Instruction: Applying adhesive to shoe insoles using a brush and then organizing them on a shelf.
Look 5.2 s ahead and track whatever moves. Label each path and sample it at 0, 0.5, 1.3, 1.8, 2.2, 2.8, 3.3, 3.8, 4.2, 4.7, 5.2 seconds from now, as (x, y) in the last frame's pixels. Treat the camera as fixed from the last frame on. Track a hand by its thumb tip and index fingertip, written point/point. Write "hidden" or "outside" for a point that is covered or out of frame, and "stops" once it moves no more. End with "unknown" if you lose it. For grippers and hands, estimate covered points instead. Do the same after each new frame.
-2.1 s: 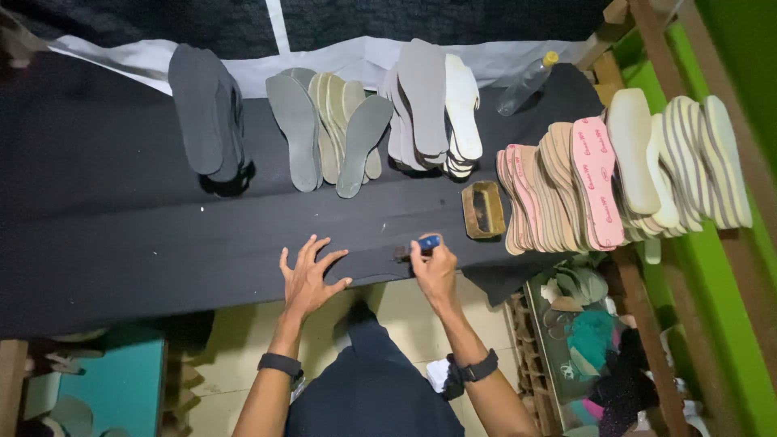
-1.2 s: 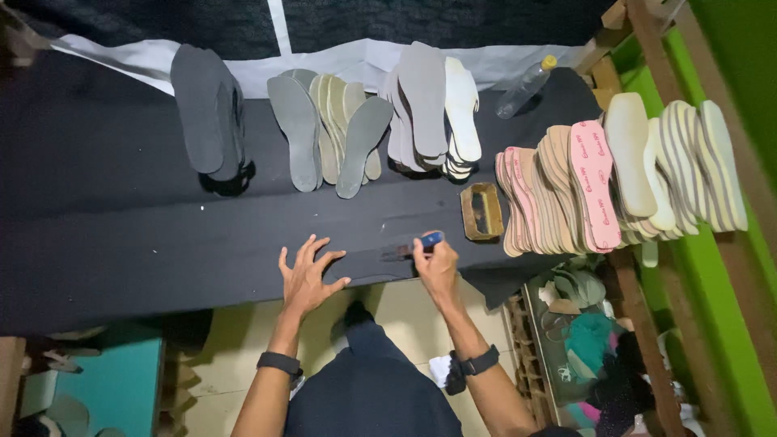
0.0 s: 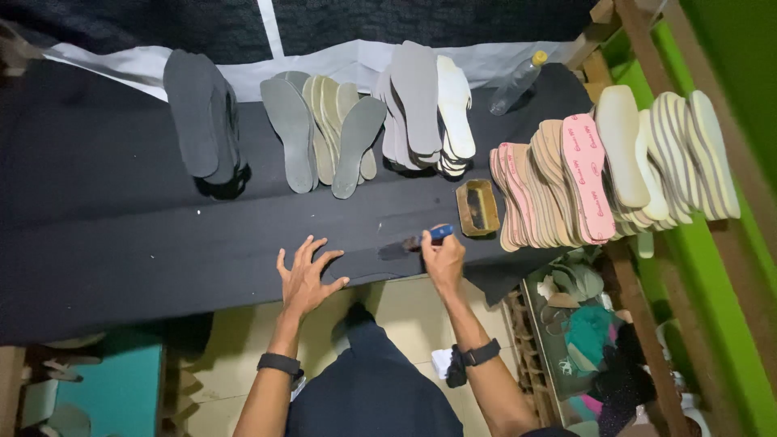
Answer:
blue-handled glue brush: (430, 237) (410, 240) (456, 248) (443, 249) (441, 247) (435, 244) (456, 243) (468, 246) (460, 244) (459, 248) (465, 255)
right hand: (423, 232)/(430, 234) (404, 238)/(411, 237) (449, 244)/(455, 248) (436, 244)/(443, 245) (440, 242)/(446, 245) (434, 239)/(440, 242) (452, 239)/(458, 243) (464, 241)/(474, 245) (456, 237)/(464, 242) (454, 242)/(460, 247) (461, 249)/(466, 252)

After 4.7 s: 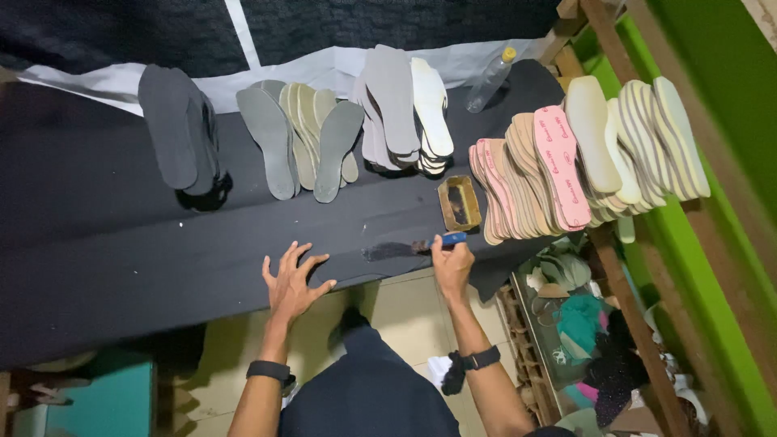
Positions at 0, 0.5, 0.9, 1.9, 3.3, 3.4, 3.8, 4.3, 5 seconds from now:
blue-handled glue brush: (442, 242) (448, 248) (406, 251) (416, 251) (424, 247) (409, 249) (434, 251) (424, 253) (448, 249)
right hand: (436, 237)/(443, 241) (443, 243)/(449, 246) (404, 246)/(411, 247) (408, 248)/(415, 249) (416, 244)/(424, 246) (406, 246)/(411, 249) (429, 249)/(435, 252) (417, 249)/(424, 250) (442, 245)/(448, 248)

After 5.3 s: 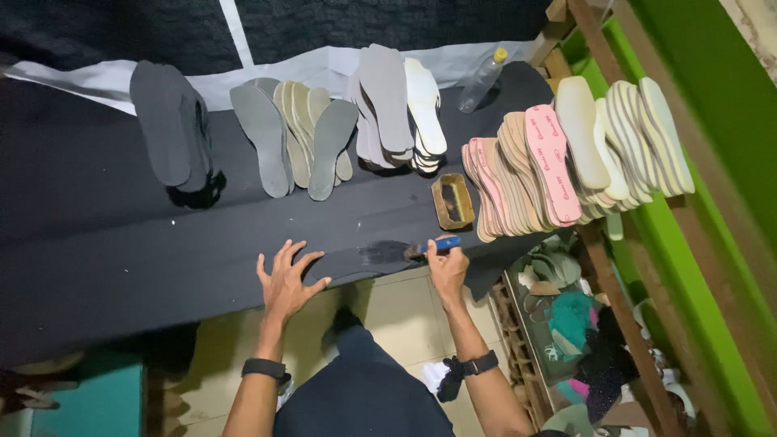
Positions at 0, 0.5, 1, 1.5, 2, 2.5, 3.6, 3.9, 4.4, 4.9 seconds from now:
blue-handled glue brush: (436, 246) (441, 247) (404, 258) (388, 255) (390, 254) (398, 253) (419, 260) (403, 262) (409, 262) (421, 256)
right hand: (434, 241)/(439, 243) (437, 242)/(444, 244) (398, 254)/(406, 253) (384, 252)/(392, 253) (385, 252)/(393, 252) (392, 249)/(400, 249) (413, 258)/(419, 259) (398, 260)/(405, 259) (406, 259)/(412, 258) (415, 252)/(423, 252)

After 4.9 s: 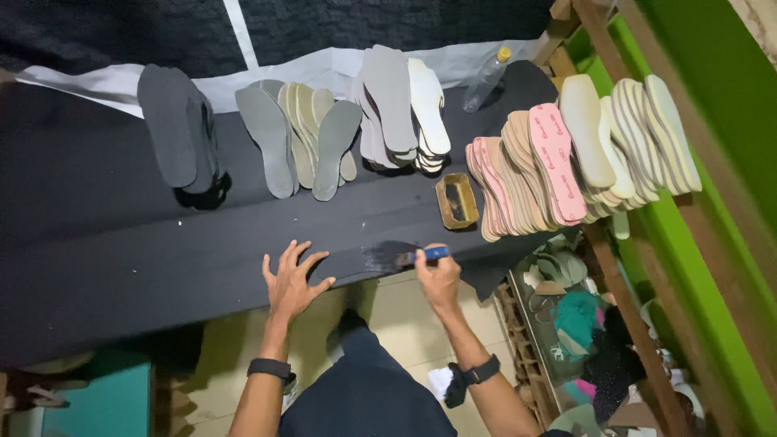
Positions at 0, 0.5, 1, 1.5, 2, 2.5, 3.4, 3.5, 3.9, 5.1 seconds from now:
blue-handled glue brush: (424, 255) (447, 249) (410, 245) (393, 242) (433, 239) (427, 240) (437, 255) (444, 253) (489, 226) (484, 179)
right hand: (418, 251)/(426, 251) (441, 244)/(448, 246) (405, 242)/(412, 242) (389, 237)/(395, 237) (427, 233)/(434, 234) (421, 235)/(428, 238) (433, 253)/(439, 252) (440, 251)/(447, 250) (483, 221)/(489, 223) (480, 177)/(485, 174)

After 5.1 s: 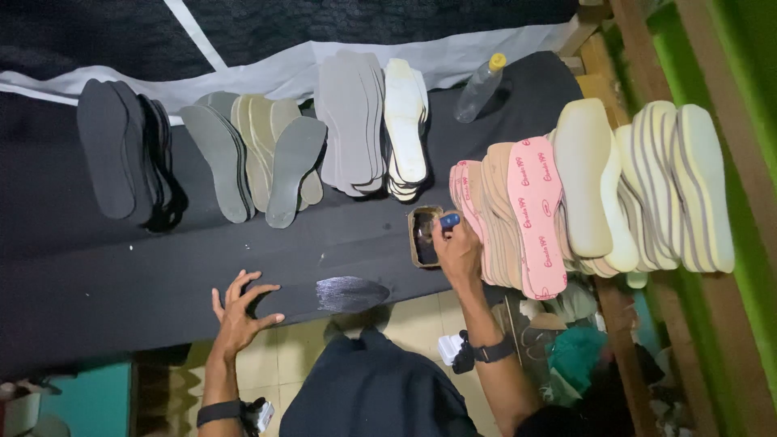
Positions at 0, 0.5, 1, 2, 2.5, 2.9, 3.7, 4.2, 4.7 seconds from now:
blue-handled glue brush: (443, 225) (450, 231) (435, 257) (278, 311) (281, 306) (292, 303) (272, 308) (273, 309) (295, 302)
left hand: (285, 324)/(278, 292) (285, 323)/(277, 291) (271, 317)/(268, 297) (236, 323)/(235, 301) (247, 324)/(244, 303) (247, 323)/(236, 309) stops
right hand: (437, 222)/(445, 219) (448, 229)/(455, 226) (428, 251)/(437, 251) (271, 308)/(281, 309) (275, 303)/(286, 301) (286, 300)/(296, 300) (268, 306)/(278, 303) (266, 304)/(277, 302) (292, 296)/(301, 298)

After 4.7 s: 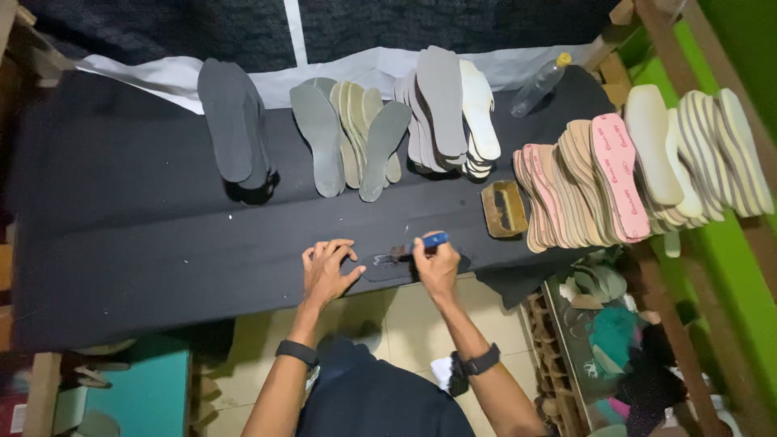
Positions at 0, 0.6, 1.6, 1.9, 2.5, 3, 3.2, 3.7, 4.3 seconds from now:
blue-handled glue brush: (420, 245) (410, 244) (413, 249) (390, 248) (389, 250) (386, 252) (402, 248) (400, 244) (388, 247)
right hand: (418, 240)/(425, 242) (407, 239)/(414, 240) (407, 246)/(414, 248) (387, 246)/(394, 245) (384, 248)/(391, 247) (383, 247)/(391, 246) (398, 245)/(406, 246) (395, 241)/(402, 241) (387, 242)/(394, 242)

